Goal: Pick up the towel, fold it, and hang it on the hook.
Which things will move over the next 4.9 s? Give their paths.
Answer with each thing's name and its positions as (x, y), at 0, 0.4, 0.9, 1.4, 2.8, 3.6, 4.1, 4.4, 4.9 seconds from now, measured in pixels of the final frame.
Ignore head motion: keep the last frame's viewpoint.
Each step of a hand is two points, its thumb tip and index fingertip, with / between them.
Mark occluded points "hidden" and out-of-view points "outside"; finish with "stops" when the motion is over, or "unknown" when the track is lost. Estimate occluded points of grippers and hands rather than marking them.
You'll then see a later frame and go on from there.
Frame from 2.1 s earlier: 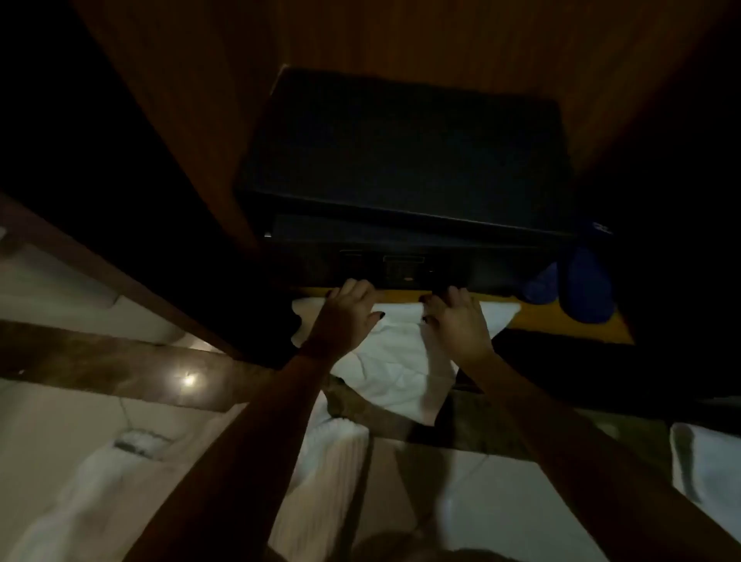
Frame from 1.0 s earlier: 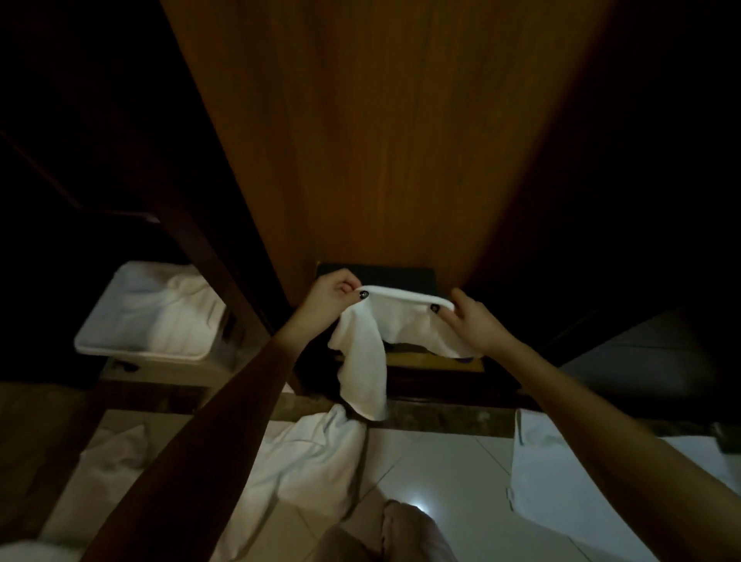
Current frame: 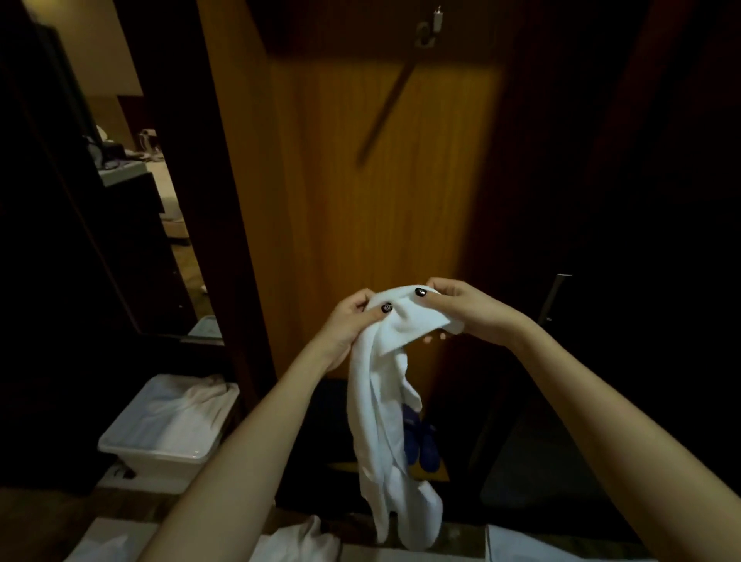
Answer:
smooth white hand towel: (382, 400) (404, 424) (457, 409) (451, 398) (400, 411) (471, 408) (454, 396) (447, 407) (442, 410)
left hand: (391, 307)/(385, 311) (444, 328)/(423, 328) (448, 295)/(459, 294) (415, 356)/(408, 361) (411, 293)/(422, 285) (410, 309)/(404, 310) (427, 285)/(419, 275) (420, 290)/(415, 291) (436, 279)/(438, 270)
right hand: (412, 294)/(419, 305) (478, 305)/(475, 300) (465, 295)/(452, 283) (508, 276)/(500, 263) (434, 297)/(434, 292) (506, 306)/(516, 311) (535, 285)/(533, 277) (520, 297)/(522, 303) (477, 308)/(473, 295)

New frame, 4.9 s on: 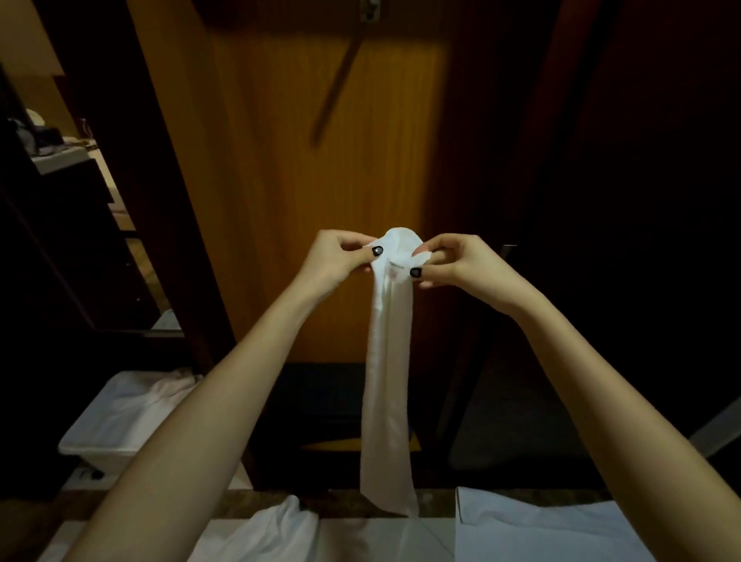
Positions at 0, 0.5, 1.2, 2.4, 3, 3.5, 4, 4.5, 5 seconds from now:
smooth white hand towel: (388, 371) (371, 373) (370, 368) (396, 330) (401, 314) (397, 305) (415, 301) (416, 295) (392, 275)
left hand: (379, 249)/(381, 241) (378, 250)/(374, 242) (377, 241)/(384, 231) (370, 212)/(393, 202) (391, 166)/(376, 146) (385, 278)/(383, 284) (400, 292)/(400, 294) (397, 308)/(392, 288) (368, 303)/(370, 286)
right hand: (415, 273)/(413, 262) (404, 265)/(416, 263) (377, 245)/(391, 253) (421, 176)/(426, 130) (417, 224)/(404, 202) (418, 188)/(408, 148) (447, 173)/(441, 139) (450, 159)/(442, 124) (475, 151)/(475, 117)

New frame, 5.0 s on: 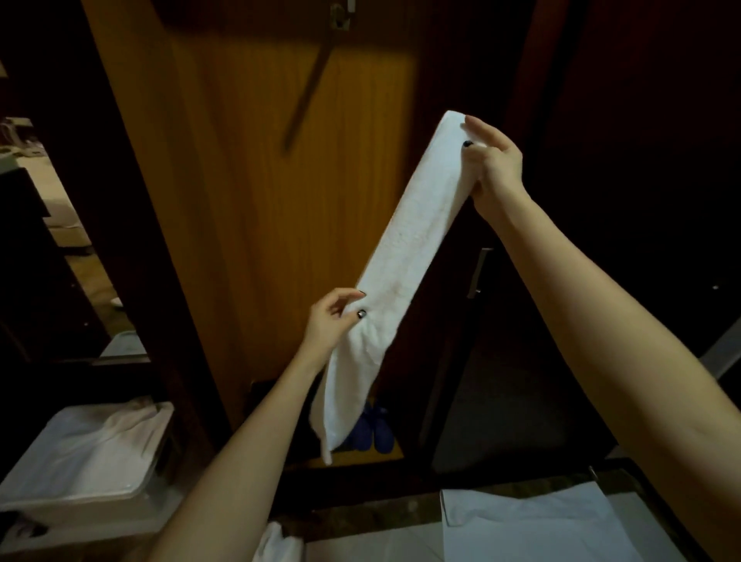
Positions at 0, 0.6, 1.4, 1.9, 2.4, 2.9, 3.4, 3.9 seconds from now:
smooth white hand towel: (388, 284) (295, 104) outside (320, 73) (327, 96) (324, 98) (330, 98) (334, 97)
left hand: (363, 314)/(364, 296) (270, 94)/(279, 78) outside (316, 18)/(326, 21) (312, 98)/(322, 99) (300, 128)/(304, 131) (306, 134)/(304, 133) (305, 146)/(296, 142)
right hand: (465, 159)/(463, 126) (438, 61)/(462, 26) outside (402, 78)/(409, 71) (369, 116)/(368, 116) (368, 132)/(363, 138) stops

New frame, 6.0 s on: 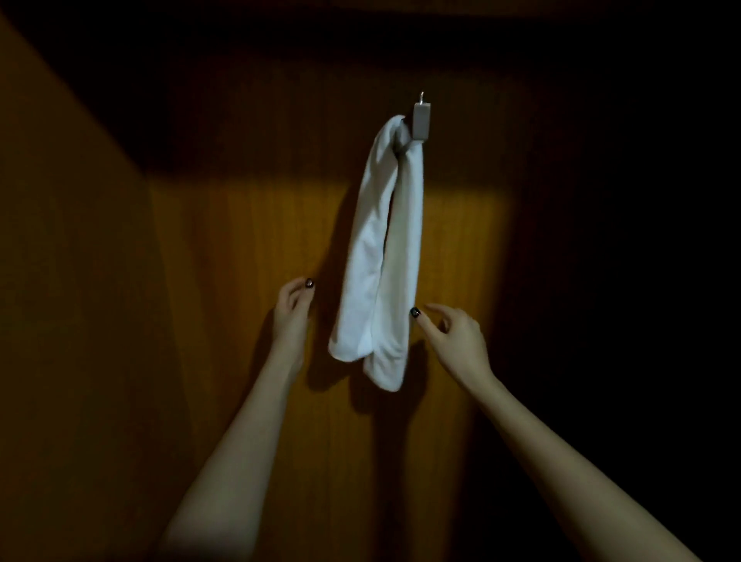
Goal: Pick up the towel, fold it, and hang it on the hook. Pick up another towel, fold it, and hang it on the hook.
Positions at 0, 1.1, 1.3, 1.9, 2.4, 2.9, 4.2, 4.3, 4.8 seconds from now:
smooth white hand towel: (382, 255) (395, 250) (403, 258) (406, 291) stops
left hand: (312, 284)/(308, 277) (382, 215)/(377, 193) (377, 249)/(372, 221) outside outside outside outside outside outside
right hand: (416, 309)/(423, 304) (419, 191)/(413, 179) (415, 241)/(415, 222) outside outside outside outside outside outside

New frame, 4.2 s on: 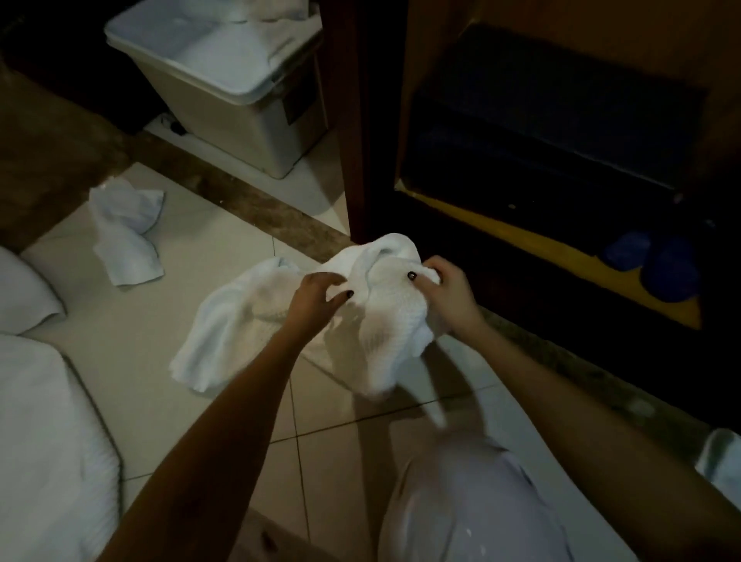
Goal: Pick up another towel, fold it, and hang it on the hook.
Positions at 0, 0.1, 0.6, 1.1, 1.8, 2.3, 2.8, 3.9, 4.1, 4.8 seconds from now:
white waffle-textured towel: (342, 319) (315, 274) hidden hidden hidden hidden hidden hidden hidden hidden
left hand: (350, 291)/(346, 282) (347, 261)/(350, 254) unknown
right hand: (411, 276)/(416, 280) (400, 250)/(401, 255) unknown

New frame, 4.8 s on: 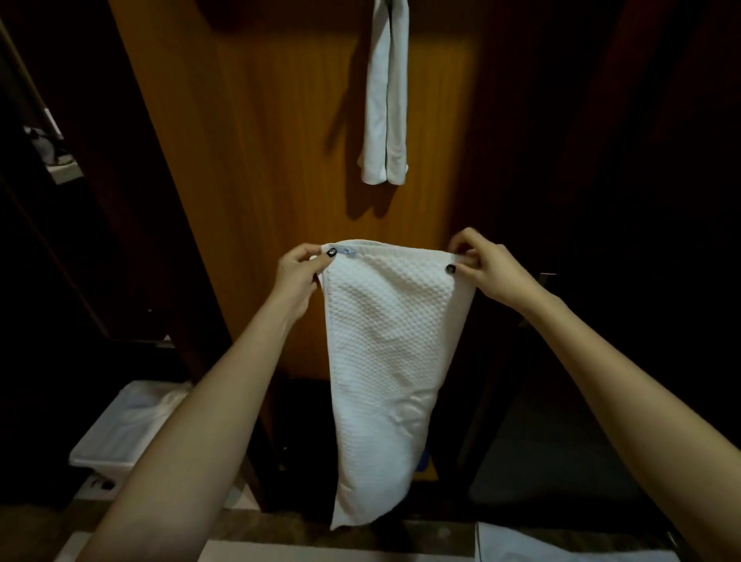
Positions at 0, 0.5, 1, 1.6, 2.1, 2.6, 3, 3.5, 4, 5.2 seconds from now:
white waffle-textured towel: (388, 371) (367, 381) (394, 366) (439, 359) (393, 365) (344, 348) (328, 380) (308, 387) (307, 377) (328, 353)
left hand: (332, 256)/(330, 254) (321, 266)/(315, 259) (325, 275)/(325, 269) (346, 301)/(345, 299) (335, 246)/(342, 236) (281, 193)/(286, 190) (276, 242)/(279, 238) (316, 229)/(317, 218) (310, 235)/(307, 195) (295, 146)/(300, 133)
right hand: (449, 265)/(451, 256) (421, 312)/(434, 311) (444, 257)/(458, 272) (461, 238)/(481, 253) (460, 250)/(469, 230) (430, 214)/(425, 206) (378, 272)/(381, 273) (315, 243)/(332, 245) (309, 216)/(325, 220) (356, 208)/(358, 121)

